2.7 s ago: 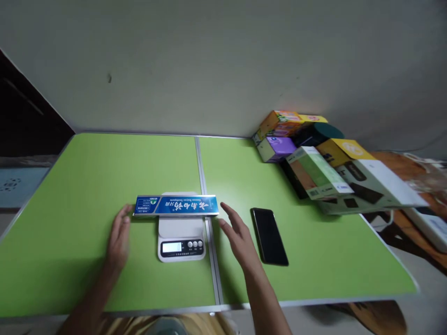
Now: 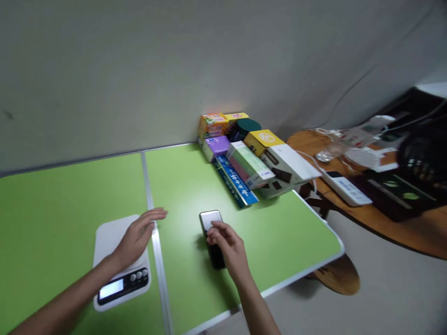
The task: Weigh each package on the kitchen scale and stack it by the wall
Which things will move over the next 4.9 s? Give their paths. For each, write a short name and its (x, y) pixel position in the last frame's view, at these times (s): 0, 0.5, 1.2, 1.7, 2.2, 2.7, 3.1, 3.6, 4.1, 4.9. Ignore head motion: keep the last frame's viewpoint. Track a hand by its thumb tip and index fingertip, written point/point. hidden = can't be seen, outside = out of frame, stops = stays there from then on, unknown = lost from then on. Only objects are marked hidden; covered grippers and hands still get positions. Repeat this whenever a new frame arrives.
left hand: (154, 223)/(164, 217) (95, 262)/(103, 244) (95, 267)/(104, 243) (97, 266)/(106, 243) (96, 266)/(105, 243) (97, 267)/(105, 243) (96, 268)/(105, 243) (95, 266)/(103, 242) (79, 276)/(90, 258) (220, 219)/(231, 211)
right hand: (214, 230)/(213, 225) (149, 262)/(148, 241) (148, 269)/(144, 245) (137, 273)/(142, 245) (135, 272)/(143, 245) (136, 273)/(142, 245) (135, 274)/(143, 245) (132, 276)/(142, 245) (157, 281)/(155, 261) (245, 205)/(256, 199)

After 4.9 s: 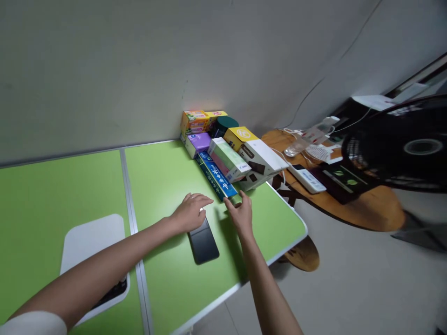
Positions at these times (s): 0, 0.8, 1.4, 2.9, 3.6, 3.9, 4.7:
blue toothpaste box: (216, 177) (155, 228) (98, 243) (21, 196) (4, 172) (3, 171) outside
left hand: (203, 212)/(213, 204) (108, 240)/(112, 203) (49, 281)/(34, 240) outside outside outside (111, 252)/(111, 257)
right hand: (225, 197)/(236, 191) (185, 239)/(184, 214) (141, 240)/(144, 209) (43, 197)/(52, 181) (22, 176)/(30, 159) (22, 174)/(30, 159) (109, 259)/(114, 258)

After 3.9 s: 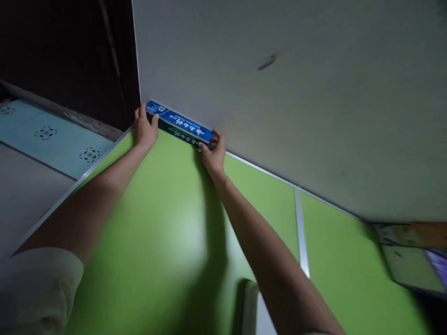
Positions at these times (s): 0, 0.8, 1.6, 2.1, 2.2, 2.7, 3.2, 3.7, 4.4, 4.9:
green and white toothpaste box: outside outside outside outside outside outside outside outside (236, 240) (175, 113)
left hand: (155, 118)/(145, 103) outside outside outside outside outside outside outside/(228, 329) (180, 240)/(181, 199) (148, 98)/(146, 99)
right hand: (197, 143)/(210, 131) outside outside outside outside outside outside outside (271, 272)/(272, 242) (193, 127)/(200, 121)

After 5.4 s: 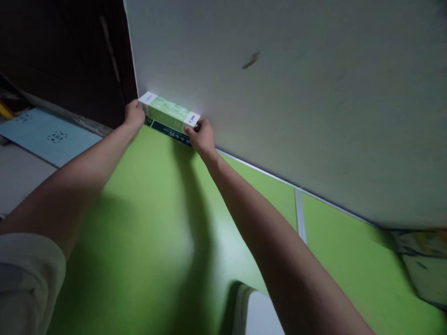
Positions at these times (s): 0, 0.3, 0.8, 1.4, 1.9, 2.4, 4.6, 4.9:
pink and white toothpaste box: outside outside outside outside outside outside (166, 98) (166, 98)
left hand: (138, 104)/(141, 107) (157, 146)/(164, 136) unknown
right hand: (185, 127)/(192, 122) (213, 171)/(211, 164) unknown

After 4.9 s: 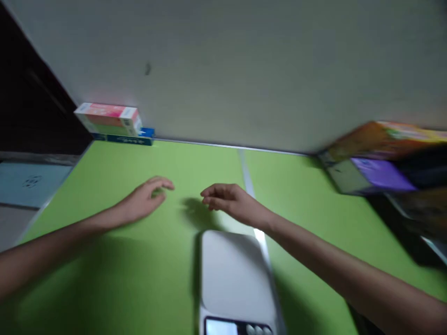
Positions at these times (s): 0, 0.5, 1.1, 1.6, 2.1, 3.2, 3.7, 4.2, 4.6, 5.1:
silver and black toothpaste box: (409, 232) (409, 232) (425, 223) (429, 236) (277, 264) (137, 148) (104, 107) (101, 109) stops
left hand: (166, 193)/(174, 188) outside (434, 252)/outside (433, 258)/outside (251, 277)/(246, 246) (105, 155)/(105, 140) unknown
right hand: (203, 200)/(199, 200) outside/(407, 325) outside outside (355, 316)/(342, 291) (156, 157)/(155, 150) (124, 112)/(120, 107) (122, 114)/(120, 104) (205, 271)/(196, 270) outside

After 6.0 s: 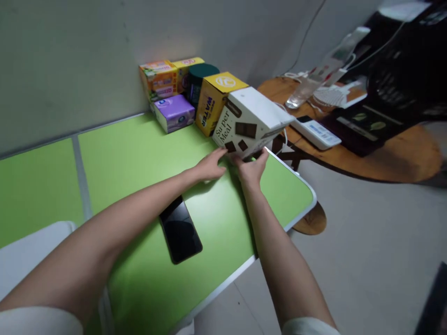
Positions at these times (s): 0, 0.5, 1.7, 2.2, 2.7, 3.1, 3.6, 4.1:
white Super Meal box: (250, 124) (174, 174) outside outside outside outside outside hidden
left hand: (222, 168)/(225, 149) (78, 236)/(95, 171) outside outside outside outside outside (145, 216)/(158, 212)
right hand: (232, 152)/(255, 143) (165, 215)/(175, 200) outside outside unknown

